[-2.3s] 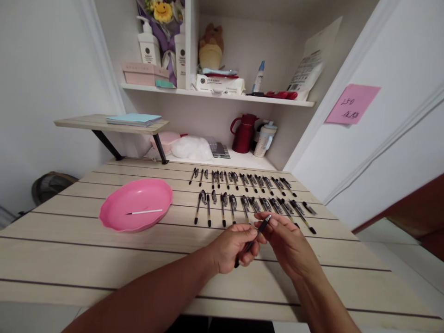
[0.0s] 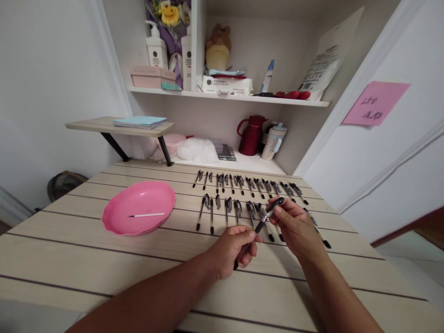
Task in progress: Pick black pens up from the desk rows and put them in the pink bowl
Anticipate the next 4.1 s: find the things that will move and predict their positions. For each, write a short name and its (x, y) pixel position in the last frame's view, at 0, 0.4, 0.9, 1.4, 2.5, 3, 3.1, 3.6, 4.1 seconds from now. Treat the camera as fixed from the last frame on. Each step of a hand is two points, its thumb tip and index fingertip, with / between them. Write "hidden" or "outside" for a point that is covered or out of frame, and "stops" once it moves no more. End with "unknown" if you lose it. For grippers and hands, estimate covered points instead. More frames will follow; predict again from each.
black pen: (252, 240) (251, 239) (249, 237) (247, 229) (252, 237) (222, 211) (184, 200) (134, 207) hidden
black pen: (319, 233) (319, 233) (319, 233) (319, 233) (319, 233) (319, 233) (319, 233) (319, 233) (325, 225)
black pen cap: (276, 203) (265, 214) (260, 218) (259, 219) (264, 248) hidden hidden hidden hidden
left hand: (256, 232)/(259, 241) (255, 230)/(259, 239) (255, 234)/(256, 238) (248, 232)/(251, 235) (252, 241)/(260, 247) (224, 212)/(225, 211) (195, 199)/(197, 199) (136, 212)/(140, 209) (162, 200)/(162, 197)
right hand: (274, 208)/(270, 202) (262, 219)/(260, 214) (259, 222)/(255, 216) (256, 219)/(251, 214) (263, 223)/(260, 218) (297, 215)/(289, 212) (305, 217)/(303, 218) (308, 230)/(316, 239) (323, 228)/(321, 229)

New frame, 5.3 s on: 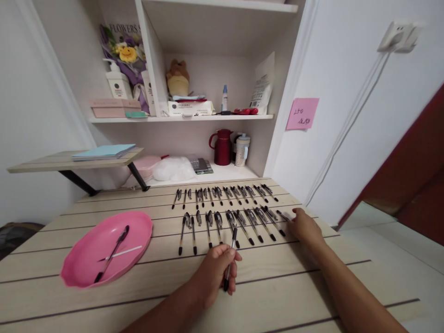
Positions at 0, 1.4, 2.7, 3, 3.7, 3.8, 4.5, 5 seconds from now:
black pen: (230, 259) (229, 249) (222, 249) (219, 250) stops
right hand: (292, 220)/(294, 211) (249, 218)/(247, 209) (244, 228)/(241, 229) (244, 229)/(243, 228) (244, 232)/(243, 231) (243, 233)/(245, 233) (245, 230)/(241, 228) (244, 230)/(241, 227)

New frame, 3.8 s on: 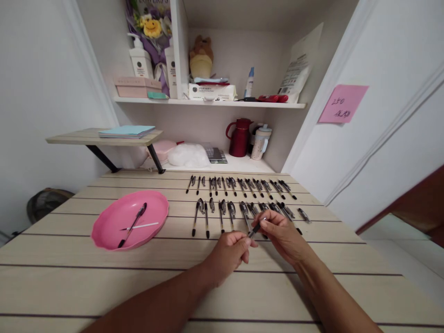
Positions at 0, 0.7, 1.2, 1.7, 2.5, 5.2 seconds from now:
black pen: (248, 238) (248, 237) (247, 237) (246, 236) (242, 231) (130, 219)
black pen cap: (303, 215) (303, 215) (303, 215) (301, 213) (265, 197) hidden
left hand: (251, 239)/(256, 247) (251, 239)/(255, 248) (250, 238)/(254, 246) (248, 237)/(253, 246) (243, 232)/(248, 242) (129, 219)/(127, 220)
right hand: (261, 223)/(262, 224) (264, 221)/(258, 218) (261, 221)/(257, 218) (302, 214)/(308, 220) (262, 200)/(260, 198) (292, 211)/(296, 216)

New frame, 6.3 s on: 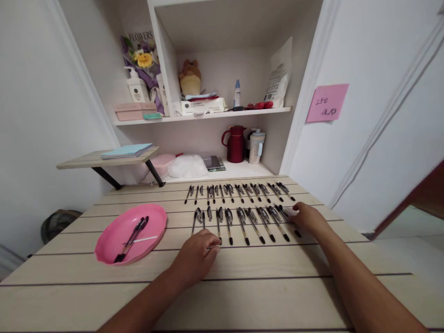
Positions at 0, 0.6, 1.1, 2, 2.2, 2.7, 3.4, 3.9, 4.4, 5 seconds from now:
black pen: (290, 222) (290, 222) (250, 234) (226, 234) stops
left hand: (215, 248)/(221, 251) (216, 250)/(221, 254) (231, 224)/(235, 222) (227, 234)/(232, 243) (227, 234)/(233, 243) (226, 236)/(233, 243) (227, 235)/(233, 243) (228, 236)/(235, 243) (228, 237)/(234, 245) (228, 237)/(233, 246)
right hand: (291, 218)/(293, 211) (297, 225)/(295, 226) (251, 237)/(256, 239) (234, 211)/(236, 209) (233, 214)/(235, 212) (230, 219)/(233, 221) (231, 220)/(231, 219) (230, 225)/(230, 221) (231, 224)/(233, 224) (230, 224)/(234, 226)

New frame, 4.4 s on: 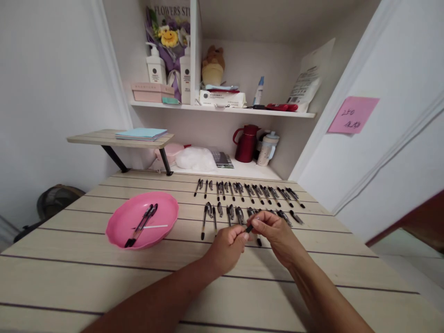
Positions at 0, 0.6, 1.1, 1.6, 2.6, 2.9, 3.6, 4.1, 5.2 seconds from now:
black pen: (245, 233) (245, 233) (244, 233) (242, 227) (233, 222) (214, 196) (147, 215) (152, 224) (152, 224)
black pen: (290, 231) (290, 231) (290, 231) (290, 231) (290, 231) (290, 231) (290, 231) (290, 231) (233, 244)
black pen cap: (296, 217) (296, 217) (295, 215) (260, 198) (243, 211) hidden hidden hidden hidden
left hand: (246, 235)/(251, 244) (245, 235)/(249, 245) (245, 237)/(251, 243) (244, 231)/(249, 239) (238, 226)/(242, 234) (218, 198)/(221, 201) (154, 215)/(152, 217) (195, 208)/(198, 209) (243, 222)/(245, 233)
right hand: (254, 222)/(253, 222) (252, 222)/(253, 225) (295, 217)/(297, 220) (260, 201)/(258, 194) (241, 217)/(239, 220) (281, 200)/(280, 204) (290, 221)/(292, 224) (293, 219)/(295, 221) (290, 222)/(291, 214)

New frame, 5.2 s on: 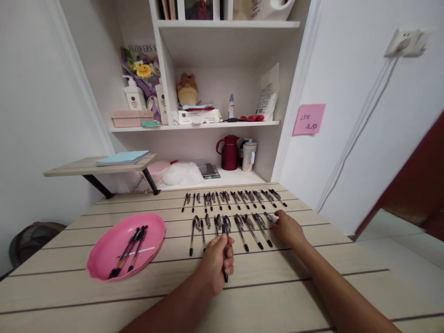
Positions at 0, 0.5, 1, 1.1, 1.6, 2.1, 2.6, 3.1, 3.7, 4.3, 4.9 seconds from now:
black pen: (225, 256) (230, 259) (234, 257) (233, 257) (235, 255) (237, 248) stops
black pen cap: (269, 218) (269, 218) (269, 218) (269, 218) (269, 218) (269, 218) (269, 218) (269, 218) (269, 218) (269, 218) (253, 204)
left hand: (226, 231)/(231, 242) (234, 240)/(239, 250) (236, 240)/(241, 249) (235, 240)/(241, 250) (237, 242)/(242, 251) (238, 246)/(242, 253) (239, 244)/(244, 253) (238, 244)/(243, 252) stops
right hand: (275, 224)/(276, 215) (286, 229)/(283, 225) (241, 218)/(241, 216) (242, 218)/(243, 216) (239, 226)/(237, 220) (239, 228)/(239, 218) (238, 229)/(243, 233) (241, 227)/(237, 227) (241, 228)/(237, 227) (264, 205)/(266, 209) (254, 207)/(256, 209)

